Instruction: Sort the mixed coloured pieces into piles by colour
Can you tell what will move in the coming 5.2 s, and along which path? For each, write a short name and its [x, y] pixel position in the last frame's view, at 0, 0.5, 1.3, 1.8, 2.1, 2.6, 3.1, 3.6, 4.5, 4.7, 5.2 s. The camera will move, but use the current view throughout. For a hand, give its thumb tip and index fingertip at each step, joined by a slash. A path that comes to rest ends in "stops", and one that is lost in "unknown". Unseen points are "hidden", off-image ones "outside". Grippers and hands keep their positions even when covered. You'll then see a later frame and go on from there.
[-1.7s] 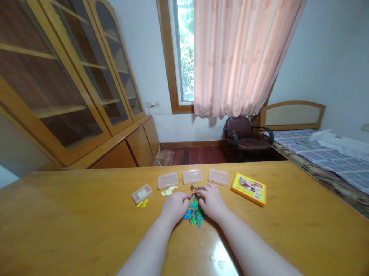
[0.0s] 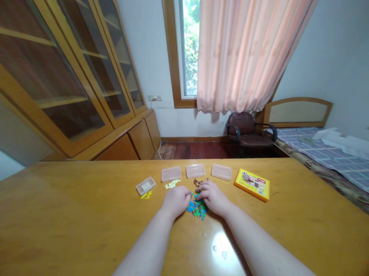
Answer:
left hand: [188, 195]/[191, 199] [189, 195]/[192, 199] [188, 195]/[192, 196] [189, 195]/[191, 198] [190, 194]/[194, 195] [188, 193]/[189, 198] [190, 195]/[194, 196] [191, 198]/[197, 193] [194, 203]/[199, 207] [193, 201]/[196, 206] [195, 203]/[202, 204]
right hand: [203, 196]/[195, 201] [206, 189]/[200, 193] [206, 196]/[199, 199] [200, 205]/[194, 205] [202, 194]/[198, 194] [200, 205]/[198, 208] [203, 190]/[200, 191] [201, 194]/[204, 203] [202, 195]/[208, 204] [202, 196]/[208, 205] [202, 191]/[206, 201]

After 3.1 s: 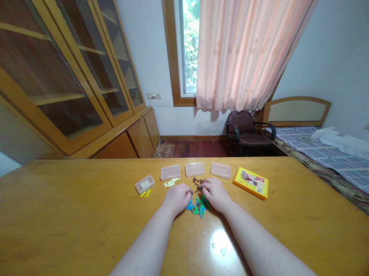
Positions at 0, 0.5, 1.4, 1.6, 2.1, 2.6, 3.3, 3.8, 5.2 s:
left hand: [189, 193]/[193, 195] [190, 196]/[197, 192] [193, 201]/[198, 205] [193, 199]/[195, 204] [194, 201]/[201, 202] [190, 194]/[195, 193] [190, 192]/[195, 193] [190, 192]/[194, 192] [191, 195]/[193, 199]
right hand: [202, 188]/[199, 190] [200, 192]/[204, 201] [201, 194]/[207, 203] [201, 194]/[207, 203] [201, 189]/[205, 200] [199, 199]/[207, 208] [194, 213]/[196, 200] [200, 191]/[204, 189] [200, 189]/[204, 199]

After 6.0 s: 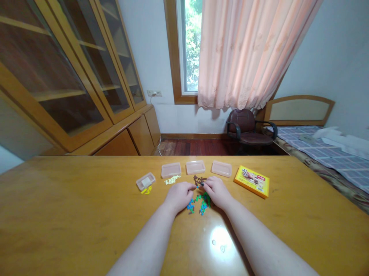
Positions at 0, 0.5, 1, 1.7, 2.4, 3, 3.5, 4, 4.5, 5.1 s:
mixed blue and green pieces: [199, 202] [199, 202] [199, 202] [199, 202] [200, 205] [200, 205] [197, 203] [197, 202] [197, 202] [194, 209]
left hand: [191, 192]/[197, 187] [191, 193]/[198, 187] [190, 192]/[195, 192] [192, 193]/[195, 196] [194, 198]/[200, 198] [192, 195]/[196, 197] [190, 190]/[190, 194] [189, 188]/[192, 190] [185, 183]/[189, 179] [192, 196]/[197, 199]
right hand: [202, 184]/[203, 191] [199, 190]/[202, 198] [202, 184]/[204, 192] [202, 184]/[204, 194] [201, 187]/[205, 198] [201, 186]/[205, 197] [198, 193]/[204, 201] [201, 187]/[205, 195] [206, 179]/[206, 187] [199, 207]/[203, 213]

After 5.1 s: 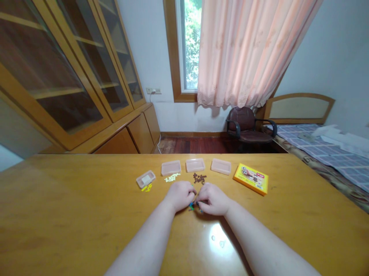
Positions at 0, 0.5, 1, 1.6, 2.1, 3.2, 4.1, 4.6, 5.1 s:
mixed blue and green pieces: [193, 206] [194, 200] [193, 197] [192, 197] [192, 197] [194, 195] stops
left hand: [192, 194]/[196, 196] [187, 193]/[191, 187] [192, 222]/[191, 202] [195, 232]/[194, 212] [197, 215]/[197, 197] [196, 204]/[194, 192] [193, 204]/[194, 197] [198, 212]/[204, 195] [196, 205]/[198, 192]
right hand: [199, 204]/[202, 210] [199, 196]/[203, 203] [201, 187]/[204, 195] [200, 186]/[204, 195] [202, 182]/[207, 192] [203, 182]/[200, 186] [203, 181]/[199, 174] [206, 176]/[202, 173] [206, 176]/[202, 173]

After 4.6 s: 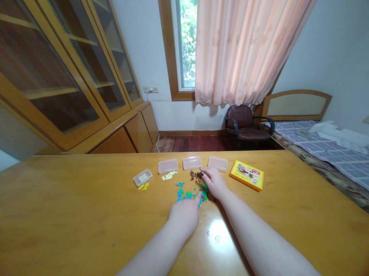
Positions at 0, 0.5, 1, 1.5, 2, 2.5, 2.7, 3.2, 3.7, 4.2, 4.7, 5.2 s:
left hand: [194, 209]/[201, 193] [192, 202]/[195, 190] [194, 217]/[199, 201] [193, 218]/[197, 201] [194, 217]/[196, 198] [191, 198]/[194, 187] [190, 196]/[195, 184] [199, 207]/[204, 203] [194, 201]/[198, 192] [192, 198]/[195, 190] [190, 197]/[192, 186] [195, 200]/[200, 193]
right hand: [202, 174]/[198, 171] [203, 173]/[199, 171] [201, 177]/[204, 184] [202, 176]/[203, 186] [203, 175]/[204, 187] [204, 174]/[203, 185] [201, 178]/[201, 188] [202, 179]/[206, 190] [204, 174]/[205, 184] [207, 171]/[206, 182] stops

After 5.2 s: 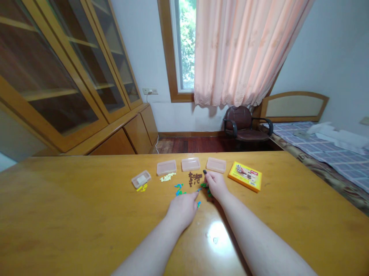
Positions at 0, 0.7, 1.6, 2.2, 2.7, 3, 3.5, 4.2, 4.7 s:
mixed blue and green pieces: [190, 192] [189, 193] [189, 193] [189, 193] [189, 193] [189, 193] [188, 193] [190, 195] [197, 197]
left hand: [194, 202]/[198, 194] [198, 206]/[203, 199] [197, 203]/[202, 199] [200, 209]/[208, 198] [197, 200]/[200, 191] [195, 199]/[196, 198] [203, 203]/[206, 192] [205, 203]/[205, 190] [195, 194]/[194, 182]
right hand: [204, 172]/[205, 183] [208, 170]/[206, 180] [207, 170]/[206, 180] [208, 171]/[206, 179] [201, 177]/[201, 186] [203, 174]/[202, 183] [211, 168]/[207, 177] [220, 167]/[215, 174] [206, 192]/[203, 182]

